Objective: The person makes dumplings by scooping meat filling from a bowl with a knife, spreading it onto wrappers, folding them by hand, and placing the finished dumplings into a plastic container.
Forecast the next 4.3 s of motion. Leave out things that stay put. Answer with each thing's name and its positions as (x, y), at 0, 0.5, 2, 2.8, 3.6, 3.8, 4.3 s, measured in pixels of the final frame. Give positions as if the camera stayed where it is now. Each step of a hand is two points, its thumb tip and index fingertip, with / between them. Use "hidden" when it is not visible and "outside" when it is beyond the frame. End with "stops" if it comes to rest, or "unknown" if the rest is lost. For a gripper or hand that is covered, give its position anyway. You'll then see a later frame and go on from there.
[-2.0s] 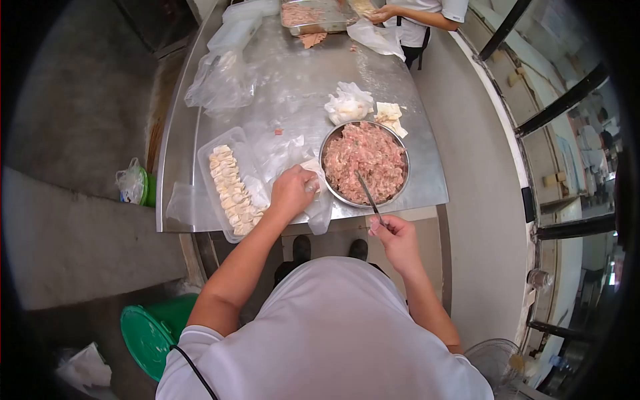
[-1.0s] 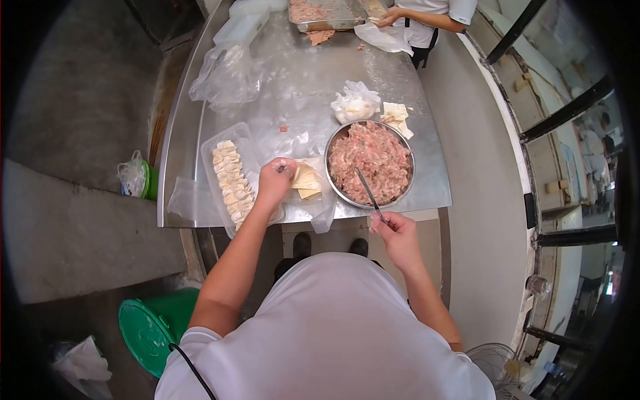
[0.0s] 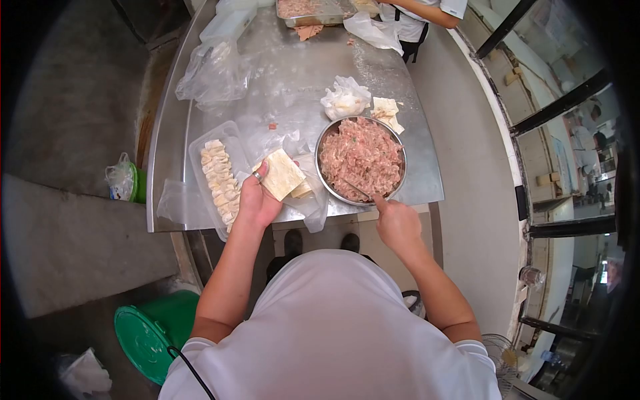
metal knife: (366, 194) (363, 204) (368, 206) (333, 184) (324, 181) (322, 187) (310, 193)
square dumpling wrapper: (281, 174) (285, 175) (295, 183) (313, 175) (301, 168) (303, 170) (289, 176)
left hand: (264, 162)/(281, 156) (266, 163)/(286, 157) (274, 168)/(297, 165) (292, 159)/(312, 156) (274, 153)/(300, 152) (273, 149)/(300, 148) (295, 192)/(294, 176)
right hand: (385, 213)/(378, 198) (375, 216)/(369, 207) (380, 214)/(373, 204) (363, 210)/(348, 188) (356, 210)/(340, 190) (351, 212)/(337, 193) (345, 212)/(326, 200)

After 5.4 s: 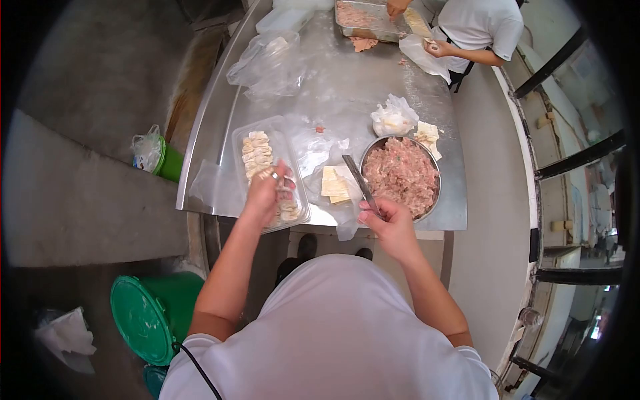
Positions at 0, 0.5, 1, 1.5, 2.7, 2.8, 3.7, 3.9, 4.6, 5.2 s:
metal knife: (361, 184) (359, 197) (367, 199) (373, 197) (426, 212) (423, 211) (358, 161) (359, 157) (401, 216) (398, 213)
square dumpling wrapper: (268, 176) (278, 181) (297, 208) (298, 209) hidden hidden hidden hidden hidden hidden
square dumpling wrapper: (335, 181) (335, 181) (335, 181) (335, 181) (343, 186) (344, 185) (335, 184) (301, 167) (336, 186) (334, 187)
left hand: (283, 162)/(288, 174) (287, 188)/(280, 181) (300, 215)/(298, 204) (301, 212)/(296, 209) (341, 184)/(340, 181) (342, 191)/(340, 188) (319, 177)/(323, 177) (282, 160)/(292, 154) (322, 169)/(340, 169) (320, 171)/(339, 171)
right hand: (362, 215)/(360, 209) (364, 225)/(362, 222) (372, 227)/(369, 224) (377, 226)/(374, 222) (432, 235)/(427, 228) (430, 234)/(425, 227) (349, 186)/(351, 191) (359, 179)/(363, 179) (411, 233)/(406, 220) (409, 229)/(405, 221)

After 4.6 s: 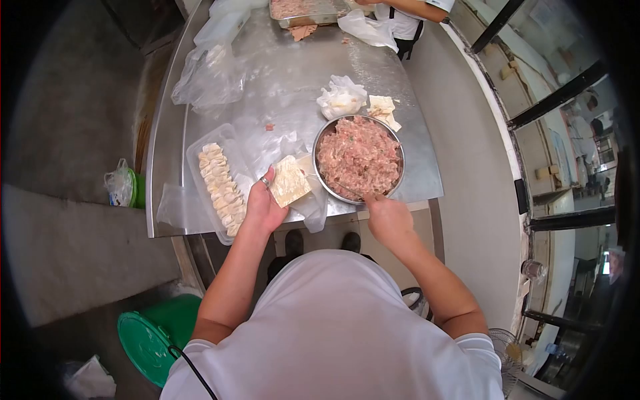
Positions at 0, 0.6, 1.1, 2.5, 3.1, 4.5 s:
metal knife: (364, 197) (360, 194) (370, 193) (363, 202) (367, 199) (326, 210)
square dumpling wrapper: (288, 181) (287, 183) (300, 189) (305, 195) (321, 207) (304, 197)
left hand: (270, 167)/(290, 163) (269, 170)/(290, 165) (284, 176)/(302, 171) (287, 180)/(301, 175) (309, 192)/(319, 191) (299, 212)/(299, 202)
right hand: (378, 212)/(370, 200) (375, 209)/(369, 201) (382, 203)/(375, 199) (382, 221)/(377, 207) (385, 216)/(378, 203) (349, 233)/(339, 219)

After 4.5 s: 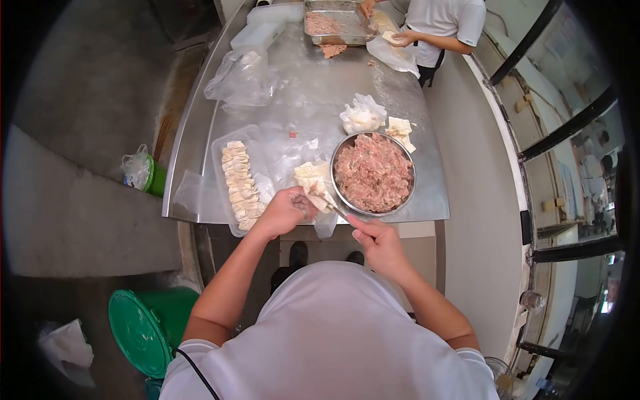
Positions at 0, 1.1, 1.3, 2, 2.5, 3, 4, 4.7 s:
metal knife: (338, 211) (308, 184) (300, 185) (313, 202) (342, 200) (373, 201) (381, 198) (371, 212)
square dumpling wrapper: (319, 198) (277, 216) (239, 195) (274, 195) (275, 207) hidden hidden hidden
square dumpling wrapper: (310, 174) (310, 174) (310, 174) (310, 174) (310, 174) (310, 174) (296, 174) (305, 189)
left hand: (313, 212)/(314, 203) (295, 214)/(292, 225) (254, 188)/(255, 202) (274, 204)/(269, 198) (275, 207)/(271, 199) (267, 194)/(267, 195) (286, 160)/(301, 160) (291, 173)/(310, 173)
right hand: (357, 235)/(349, 220) (308, 212)/(307, 210) (299, 214)/(299, 213) (310, 226)/(309, 229) (341, 226)/(338, 228) (372, 228)/(369, 228) (401, 222)/(396, 207) (381, 219)/(376, 216)

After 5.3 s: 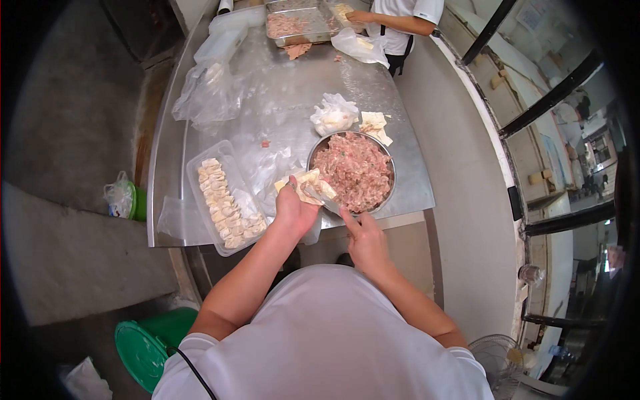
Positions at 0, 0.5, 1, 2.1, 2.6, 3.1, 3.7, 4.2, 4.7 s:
metal knife: (332, 205) (330, 204) (333, 198) (346, 192) (326, 201) (309, 205) (321, 206) (334, 206) (347, 209)
square dumpling wrapper: (314, 187) (302, 182) (311, 177) (336, 221) (254, 210) (234, 199) (243, 213) hidden hidden
left hand: (291, 178)/(313, 172) (277, 175)/(296, 169) (280, 168)/(302, 164) (359, 239)/(352, 228) (264, 196)/(273, 204) (239, 202)/(233, 203) (244, 215)/(238, 213) (291, 203)/(284, 195) (306, 200)/(301, 191)
right hand: (355, 232)/(343, 212) (362, 231)/(347, 211) (351, 221)/(341, 206) (350, 224)/(350, 221) (334, 224)/(332, 227) (320, 229)/(318, 230) (332, 229)/(329, 230) (344, 228)/(342, 230) (356, 233)/(354, 234)

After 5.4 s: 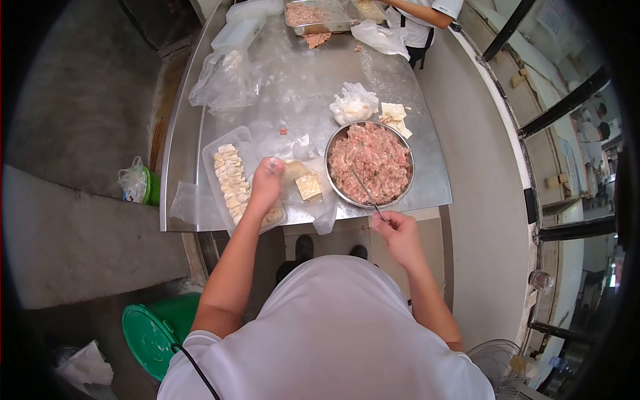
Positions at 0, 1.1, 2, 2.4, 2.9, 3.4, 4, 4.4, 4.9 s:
metal knife: (368, 195) (376, 208) (363, 198) (362, 201) (347, 199) (336, 207) (317, 184) (306, 185) (318, 192)
square dumpling wrapper: (291, 173) (303, 198) (337, 197) (331, 180) (329, 178) (309, 186) (315, 213) (271, 203) (254, 179)
left hand: (283, 165)/(283, 164) (286, 181)/(305, 177) (319, 180)/(338, 176) (313, 169)/(332, 163) (303, 165)/(317, 159) (314, 199)/(316, 187) (330, 230)/(318, 221) (286, 200)/(286, 211) (260, 183)/(249, 178)
right hand: (375, 221)/(374, 220) (388, 218)/(386, 215) (375, 224)/(371, 206) (386, 236)/(378, 211) (373, 225)/(359, 203) (358, 227)/(343, 212) (328, 220)/(331, 217) (318, 214)/(316, 214) (330, 218)/(327, 219)

